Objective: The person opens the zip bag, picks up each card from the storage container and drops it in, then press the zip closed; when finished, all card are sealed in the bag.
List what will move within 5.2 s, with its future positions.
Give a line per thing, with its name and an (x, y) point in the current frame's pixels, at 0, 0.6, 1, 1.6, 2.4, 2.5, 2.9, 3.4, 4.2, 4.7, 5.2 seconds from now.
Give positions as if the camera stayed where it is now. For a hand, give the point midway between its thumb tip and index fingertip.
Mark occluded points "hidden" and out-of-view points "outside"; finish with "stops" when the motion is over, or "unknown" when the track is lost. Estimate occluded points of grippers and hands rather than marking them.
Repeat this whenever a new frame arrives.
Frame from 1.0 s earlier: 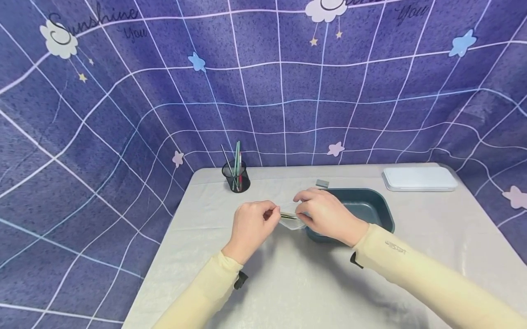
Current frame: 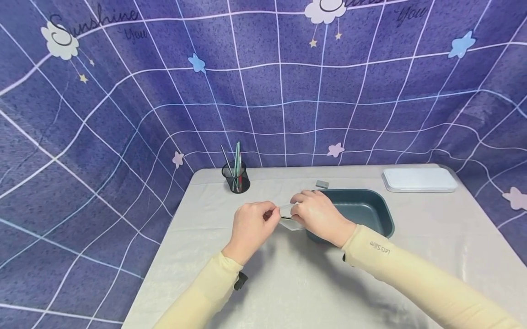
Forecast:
clear zip bag: (289, 219) (289, 218) (291, 219) (277, 217) (277, 222) (277, 222) (276, 222) (275, 227) stops
bunch of white cards: (287, 218) (288, 218) (287, 220) (275, 226) (280, 230) (280, 231) (278, 231) (280, 234) stops
left hand: (271, 212) (270, 211) (268, 211) (252, 202) (249, 206) (249, 206) (250, 208) stops
right hand: (292, 216) (294, 211) (299, 221) (291, 208) (288, 205) (288, 205) (284, 205) (257, 208) (256, 207) (267, 207) (275, 205)

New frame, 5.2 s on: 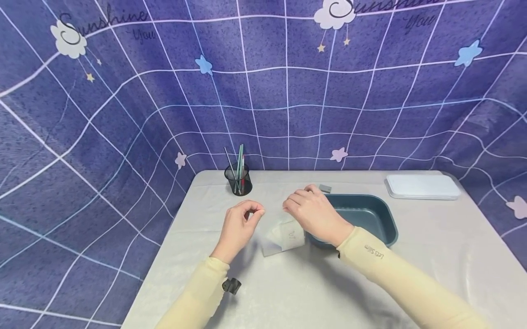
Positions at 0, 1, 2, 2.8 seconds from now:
clear zip bag: (282, 232) (282, 229) (276, 250) hidden
bunch of white cards: (287, 237) (285, 235) (278, 256) hidden
left hand: (258, 211) (255, 210) (244, 228) unknown
right hand: (280, 209) (302, 207) (298, 229) unknown

